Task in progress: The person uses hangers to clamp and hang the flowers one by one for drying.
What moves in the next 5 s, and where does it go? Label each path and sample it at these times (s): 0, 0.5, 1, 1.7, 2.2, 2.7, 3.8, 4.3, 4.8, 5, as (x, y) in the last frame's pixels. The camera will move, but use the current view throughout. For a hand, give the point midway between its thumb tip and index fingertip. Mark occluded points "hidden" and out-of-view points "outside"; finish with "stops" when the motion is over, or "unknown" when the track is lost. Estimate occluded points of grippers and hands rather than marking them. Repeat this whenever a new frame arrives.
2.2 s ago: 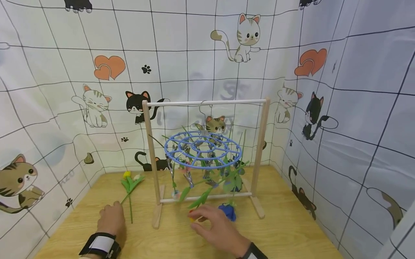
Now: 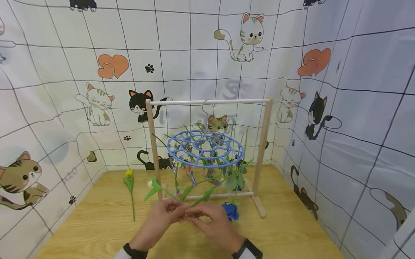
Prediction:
white artificial tulip: (169, 194) (181, 203) (186, 204) (201, 205) (203, 204) (208, 203) (210, 205) (211, 205) (214, 200) (214, 197)
left hand: (188, 206) (189, 206) (183, 208) (201, 211) (203, 207) (208, 181) (193, 172) (185, 166) (206, 176) (210, 182)
right hand: (190, 217) (204, 204) (225, 195) (212, 204) (216, 201) (220, 201) (223, 202) (224, 202) (226, 201) (227, 197)

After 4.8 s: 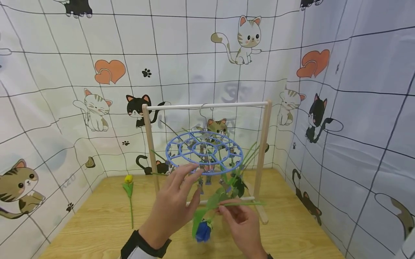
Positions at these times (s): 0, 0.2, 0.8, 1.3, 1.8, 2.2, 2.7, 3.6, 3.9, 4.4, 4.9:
white artificial tulip: (212, 206) (212, 204) (212, 202) (210, 200) (210, 200) (207, 200) (206, 200) (202, 199) (202, 199) (198, 198) (191, 197)
left hand: (203, 182) (207, 188) (209, 190) (212, 188) (212, 184) (208, 186) (204, 185) (203, 183) (204, 183) (202, 184) (194, 189)
right hand: (224, 207) (225, 203) (226, 198) (224, 196) (221, 195) (219, 196) (218, 196) (214, 195) (214, 195) (216, 197) (218, 203)

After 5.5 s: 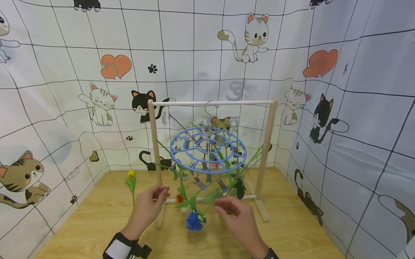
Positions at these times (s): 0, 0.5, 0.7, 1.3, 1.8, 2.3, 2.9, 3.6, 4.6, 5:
yellow artificial tulip: (133, 194) (133, 194) (133, 194) (133, 196) (136, 198) (151, 204) (176, 204) (193, 198) (221, 192) (231, 193)
left hand: (170, 191) (140, 203) (136, 211) (136, 215) (144, 213) (164, 204) (186, 202) (182, 203) (216, 198) (219, 184)
right hand: (219, 206) (215, 209) (212, 209) (201, 213) (190, 215) (183, 217) (185, 210) (211, 192) (222, 196) (230, 195)

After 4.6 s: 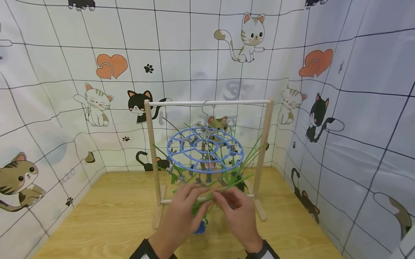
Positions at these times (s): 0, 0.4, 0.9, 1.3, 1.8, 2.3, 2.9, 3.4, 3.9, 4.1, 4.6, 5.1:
white artificial tulip: hidden hidden hidden hidden hidden (233, 189) (227, 191) (211, 198) (203, 200) (196, 200) (188, 196) (181, 191)
yellow artificial tulip: (217, 192) (227, 191) (225, 197) (229, 196) (234, 194) (238, 196) (242, 198) (242, 199) (240, 199) (238, 199) (240, 199) (246, 198)
left hand: (213, 198) (216, 184) (203, 181) (191, 175) (180, 165) (211, 176) (195, 172) (183, 163) (167, 161) (176, 161) (201, 171) (188, 170)
right hand: (219, 196) (227, 195) (228, 198) (234, 198) (240, 197) (244, 197) (247, 198) (247, 200) (246, 200) (245, 199) (246, 200) (251, 198)

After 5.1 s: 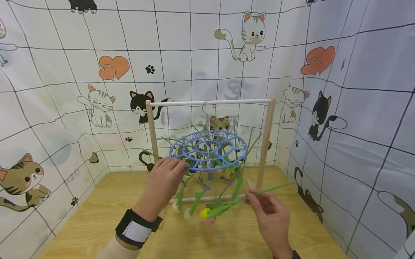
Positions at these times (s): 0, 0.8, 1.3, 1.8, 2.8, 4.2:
white artificial tulip: (182, 191) (179, 182) stops
yellow artificial tulip: (247, 197) (251, 196) (250, 196) (243, 194) (226, 186) (222, 186)
left hand: (189, 170) (175, 159) (163, 158) unknown
right hand: (253, 197) (257, 197) (255, 197) (248, 194) (231, 187) (225, 185)

